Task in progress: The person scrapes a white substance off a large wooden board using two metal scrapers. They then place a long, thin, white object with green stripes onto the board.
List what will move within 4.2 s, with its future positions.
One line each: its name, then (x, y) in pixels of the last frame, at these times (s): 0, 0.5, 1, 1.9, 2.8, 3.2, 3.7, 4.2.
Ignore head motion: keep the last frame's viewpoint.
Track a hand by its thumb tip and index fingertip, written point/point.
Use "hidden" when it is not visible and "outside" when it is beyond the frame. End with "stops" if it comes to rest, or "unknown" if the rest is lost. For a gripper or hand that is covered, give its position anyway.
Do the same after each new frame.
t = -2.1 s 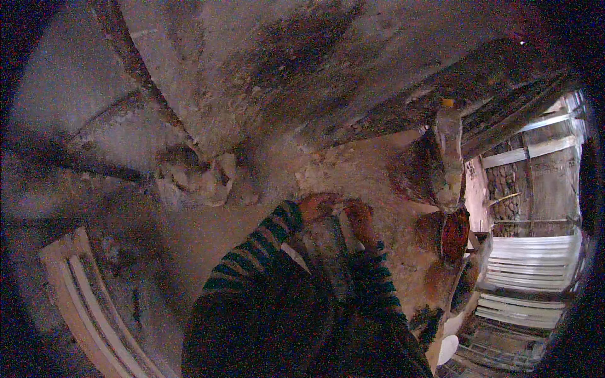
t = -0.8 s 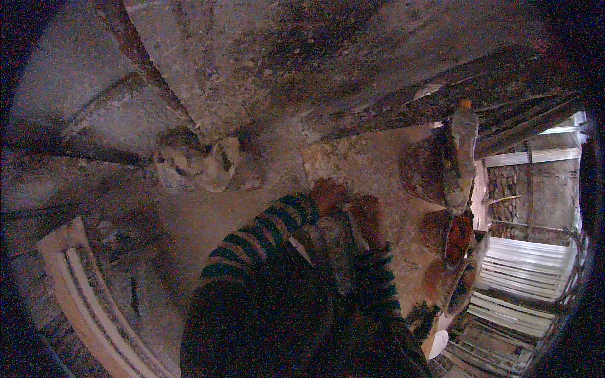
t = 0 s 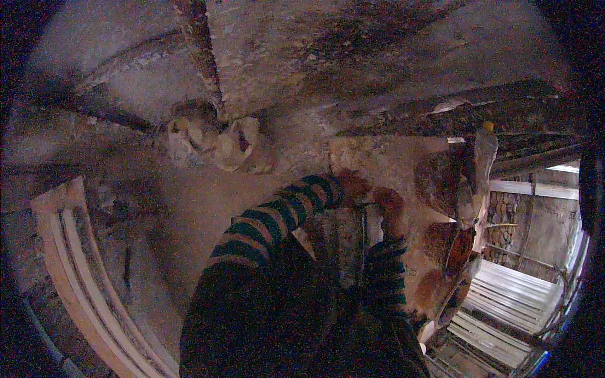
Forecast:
long white plaster mold with green edges: (342, 244) (344, 245) (331, 254) (359, 327) (359, 305) (368, 295) (373, 300) (361, 298)
left hand: (355, 205)/(362, 193) (354, 209)/(360, 193) (342, 216)/(349, 198) (321, 171)/(340, 157) (313, 160)/(323, 142) (319, 178)/(327, 166) (321, 188)/(331, 181) (314, 179)/(319, 168)
right hand: (376, 195)/(376, 191) (379, 196)/(380, 191) (366, 208)/(366, 198) (372, 339)/(372, 335) (371, 288)/(378, 282) (343, 213)/(371, 187) (350, 221)/(371, 195) (350, 210)/(368, 187)

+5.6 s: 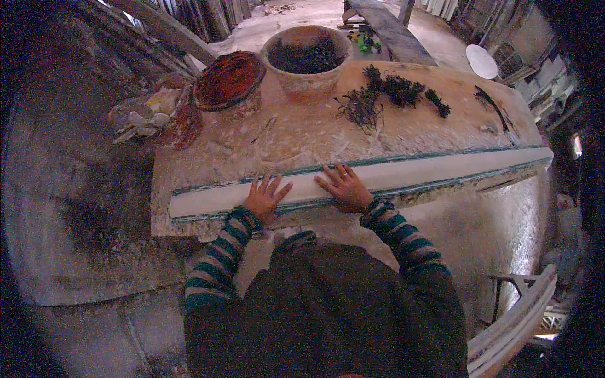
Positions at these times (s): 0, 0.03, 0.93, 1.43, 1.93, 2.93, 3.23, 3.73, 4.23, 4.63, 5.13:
long white plaster mold with green edges: (364, 178) (363, 177) (372, 173) (388, 176) (392, 174) (358, 177) (353, 174) (353, 168) (347, 167) (388, 165) (445, 156)
left hand: (275, 209)/(291, 183) (274, 208)/(291, 182) (280, 207)/(290, 177) (302, 208)/(304, 177) (296, 211)/(300, 181) (303, 207)/(310, 177) (306, 203)/(310, 174) (310, 196)/(316, 167) (311, 189)/(317, 164) (297, 205)/(292, 182) (408, 174)/(410, 150)
right hand: (334, 197)/(315, 177) (334, 196)/(316, 176) (334, 193)/(319, 173) (360, 192)/(351, 172) (358, 188)/(348, 174) (367, 190)/(356, 172) (365, 192)/(355, 170) (370, 183)/(360, 162) (370, 178)/(360, 159) (346, 196)/(349, 163) (422, 190)/(421, 174)

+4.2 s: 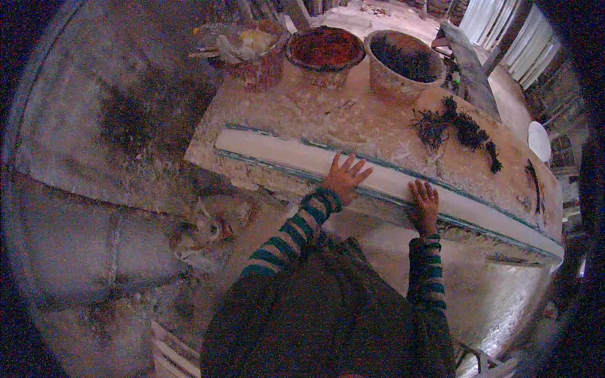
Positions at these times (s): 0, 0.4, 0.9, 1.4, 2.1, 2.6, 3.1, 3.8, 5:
long white plaster mold with green edges: (397, 185) (423, 204) (453, 211) (466, 229) (454, 235) (468, 229) (471, 230) (470, 224) (369, 160)
metal scraper: hidden hidden (542, 208) (542, 208) (533, 205) (540, 232) (541, 238) (538, 236) hidden
left hand: (356, 189)/(373, 169) (338, 199)/(342, 175) (445, 217)/(455, 196) (451, 228)/(456, 203) (450, 228)/(452, 202) (498, 255)/(509, 232) (494, 244)/(511, 228) (497, 243)/(514, 226) (372, 265)/(352, 249)
right hand: (411, 205)/(412, 183) (385, 210)/(401, 182) (450, 237)/(456, 222) (516, 242)/(522, 233) (532, 215)/(533, 209) (535, 240)/(537, 234) (533, 245)/(536, 239) (532, 243)/(535, 237) (388, 210)/(379, 203)

